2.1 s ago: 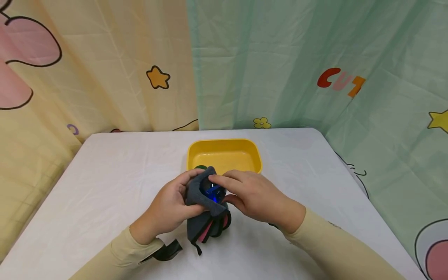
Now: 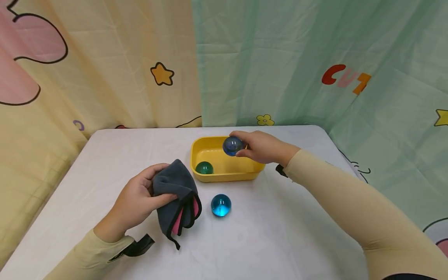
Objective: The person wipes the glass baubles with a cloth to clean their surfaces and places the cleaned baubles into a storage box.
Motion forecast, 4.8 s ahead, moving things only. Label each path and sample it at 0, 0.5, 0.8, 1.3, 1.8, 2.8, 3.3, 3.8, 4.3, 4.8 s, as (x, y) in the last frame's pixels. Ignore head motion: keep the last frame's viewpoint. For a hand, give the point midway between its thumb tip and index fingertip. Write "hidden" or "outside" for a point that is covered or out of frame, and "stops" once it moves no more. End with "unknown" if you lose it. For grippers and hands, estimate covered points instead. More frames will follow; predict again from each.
dark gray and pink cloth: (176, 198) (178, 200) (182, 202) (183, 201) (184, 202) (187, 204) (188, 203) (189, 205) stops
dark blue glass ball: (233, 146) (226, 149) (222, 154) (222, 156) (223, 156) (222, 156) (221, 151) stops
turquoise glass ball: (221, 205) (221, 205) (221, 205) (221, 205) (221, 205) (221, 205) (221, 205) (221, 207) (222, 204) (224, 190)
left hand: (173, 182) (174, 185) (177, 187) (179, 187) (180, 187) (183, 188) (185, 188) (186, 189) (187, 190) (191, 189)
right hand: (230, 150) (221, 152) (216, 155) (219, 158) (219, 158) (218, 154) (213, 182) (220, 210) (221, 208) (223, 194)

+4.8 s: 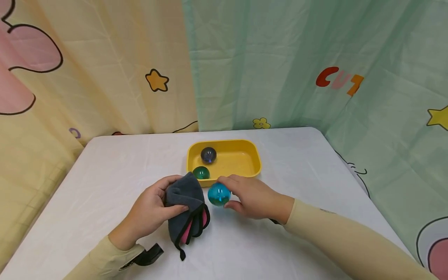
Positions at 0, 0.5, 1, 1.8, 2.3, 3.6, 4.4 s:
dark gray and pink cloth: (188, 209) (197, 211) (200, 213) (202, 212) (201, 208) (202, 201) (204, 201)
turquoise glass ball: (219, 194) (211, 192) (208, 192) (208, 193) (208, 188) (209, 184) (211, 182)
left hand: (185, 194) (199, 193) (204, 194) (203, 193) (203, 190) (207, 183) (209, 185)
right hand: (218, 198) (210, 193) (209, 193) (210, 194) (208, 189) (210, 183) (213, 183)

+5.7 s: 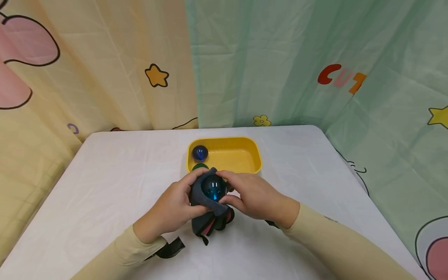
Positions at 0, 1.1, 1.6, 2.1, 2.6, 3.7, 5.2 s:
right hand: (216, 190) (215, 178) (213, 184) (214, 183) (213, 183) (215, 184) (213, 186)

